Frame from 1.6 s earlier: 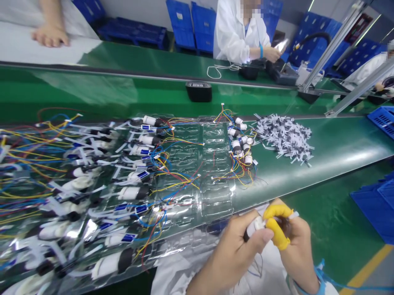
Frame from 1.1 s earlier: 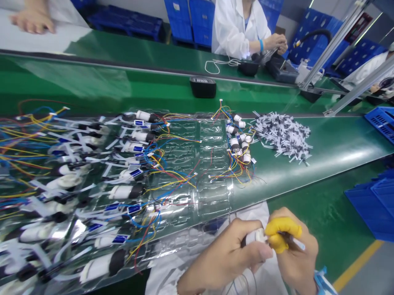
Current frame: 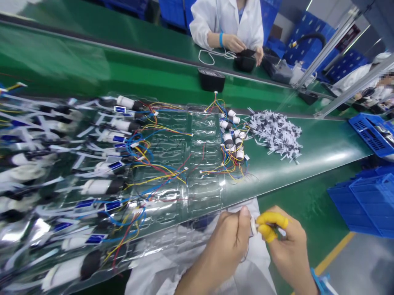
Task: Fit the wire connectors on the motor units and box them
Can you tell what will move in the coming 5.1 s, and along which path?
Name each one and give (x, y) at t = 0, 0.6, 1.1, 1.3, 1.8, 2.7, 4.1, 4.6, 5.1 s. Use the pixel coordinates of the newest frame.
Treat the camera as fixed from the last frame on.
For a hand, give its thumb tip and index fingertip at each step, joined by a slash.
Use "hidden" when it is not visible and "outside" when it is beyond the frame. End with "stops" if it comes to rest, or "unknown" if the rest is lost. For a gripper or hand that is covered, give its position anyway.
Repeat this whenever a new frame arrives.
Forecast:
white and black motor unit with wires: (251, 226) (258, 217) (263, 225) (261, 223) (261, 224) (258, 226) (256, 223) (253, 223) (252, 215)
small connector with white ribbon cables: (278, 231) (288, 207) (269, 208) (267, 210) (267, 214) (266, 216) (262, 219) (261, 222) (261, 211)
left hand: (247, 209)/(250, 233) (255, 202)/(260, 201) (256, 206)/(255, 198) (254, 208)/(256, 203) (255, 211)/(256, 210) (254, 216)/(253, 215) (248, 214)/(251, 215) (242, 222)/(254, 215) (242, 214)/(250, 212)
right hand: (261, 222)/(256, 227) (285, 209)/(284, 209) (264, 209)/(264, 208) (260, 211)/(263, 219) (259, 214)/(262, 229) (258, 217)/(258, 221) (267, 216)/(256, 216) (263, 218)/(252, 221) (260, 211)/(255, 211)

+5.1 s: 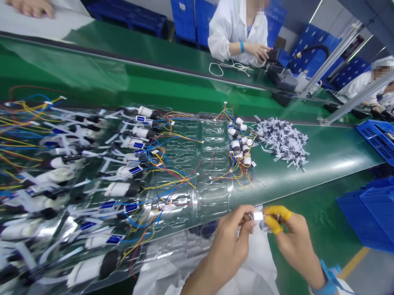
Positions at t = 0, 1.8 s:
white and black motor unit with wires: (261, 222) (156, 104)
left hand: (251, 220)/(259, 219) (174, 84)/(173, 88)
right hand: (269, 218)/(264, 218) (212, 104)/(214, 103)

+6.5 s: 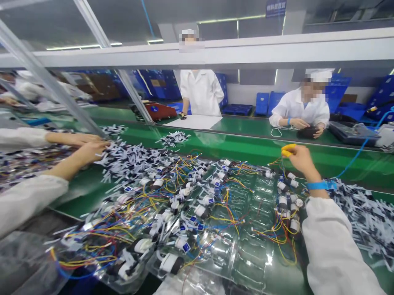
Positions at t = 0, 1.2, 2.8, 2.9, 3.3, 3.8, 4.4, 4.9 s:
white and black motor unit with wires: hidden hidden (240, 239) (240, 237) (240, 235) (237, 235) (219, 246) (198, 254)
small connector with white ribbon cables: hidden hidden hidden hidden (295, 165) (272, 172) (229, 228) (222, 213)
right hand: (282, 151)/(281, 151) (283, 163)/(280, 154) (305, 164)/(308, 163) (306, 163)/(309, 162) (293, 158)/(294, 152) (270, 169)/(264, 160) (233, 231)/(216, 224) (230, 219)/(210, 217)

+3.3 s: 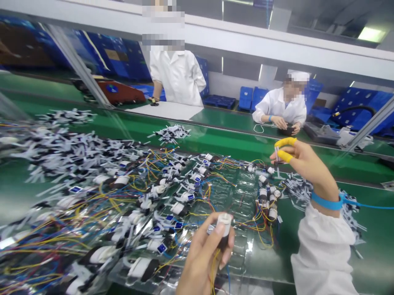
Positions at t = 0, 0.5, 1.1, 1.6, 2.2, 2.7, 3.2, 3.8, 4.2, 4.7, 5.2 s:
white and black motor unit with wires: (223, 227) (221, 228) (202, 240) (178, 251) (178, 248) (179, 250) (179, 249) (182, 251) (179, 252) (177, 253) (178, 249)
small connector with white ribbon cables: (277, 159) (257, 165) (213, 221) (205, 207) (201, 220) (205, 222) (212, 218) (212, 222) (206, 225) (205, 225) (207, 230)
left hand: (225, 218)/(232, 221) (224, 220)/(230, 223) (202, 227)/(214, 231) (162, 227)/(192, 236) (166, 225)/(193, 233) (167, 225)/(193, 234) (167, 222)/(193, 236) (170, 227)/(193, 237) (165, 230)/(190, 241) (164, 228)/(190, 240) (166, 223)/(186, 241)
right hand: (276, 153)/(277, 147) (256, 162)/(251, 154) (217, 224)/(199, 218) (213, 213)/(192, 212) (189, 232)/(183, 238) (194, 232)/(188, 241) (201, 232)/(196, 234) (202, 233)/(198, 238) (200, 235)/(190, 238) (199, 233)/(189, 237) (212, 237)/(186, 244)

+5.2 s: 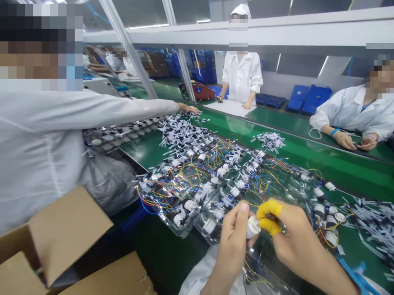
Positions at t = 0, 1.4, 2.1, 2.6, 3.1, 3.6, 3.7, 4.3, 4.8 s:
white and black motor unit with wires: (252, 227) (255, 223) (241, 219) (242, 217) (244, 215) stops
small connector with white ribbon cables: (277, 223) (272, 214) (259, 197) (260, 195) (262, 192) stops
left hand: (248, 202)/(254, 223) (251, 201)/(251, 224) (236, 196)/(240, 214) (239, 194)/(242, 214) (241, 194)/(244, 212) (244, 194)/(246, 214) (244, 195)/(246, 215) (241, 195)/(245, 214) (244, 193)/(246, 215)
right hand: (279, 231)/(261, 227) (270, 221)/(261, 222) (301, 218)/(292, 218) (313, 177)/(311, 171) (308, 176)/(306, 170) (308, 179)/(304, 171) (307, 179)/(305, 170) (303, 178)/(298, 174) (304, 179)/(300, 169)

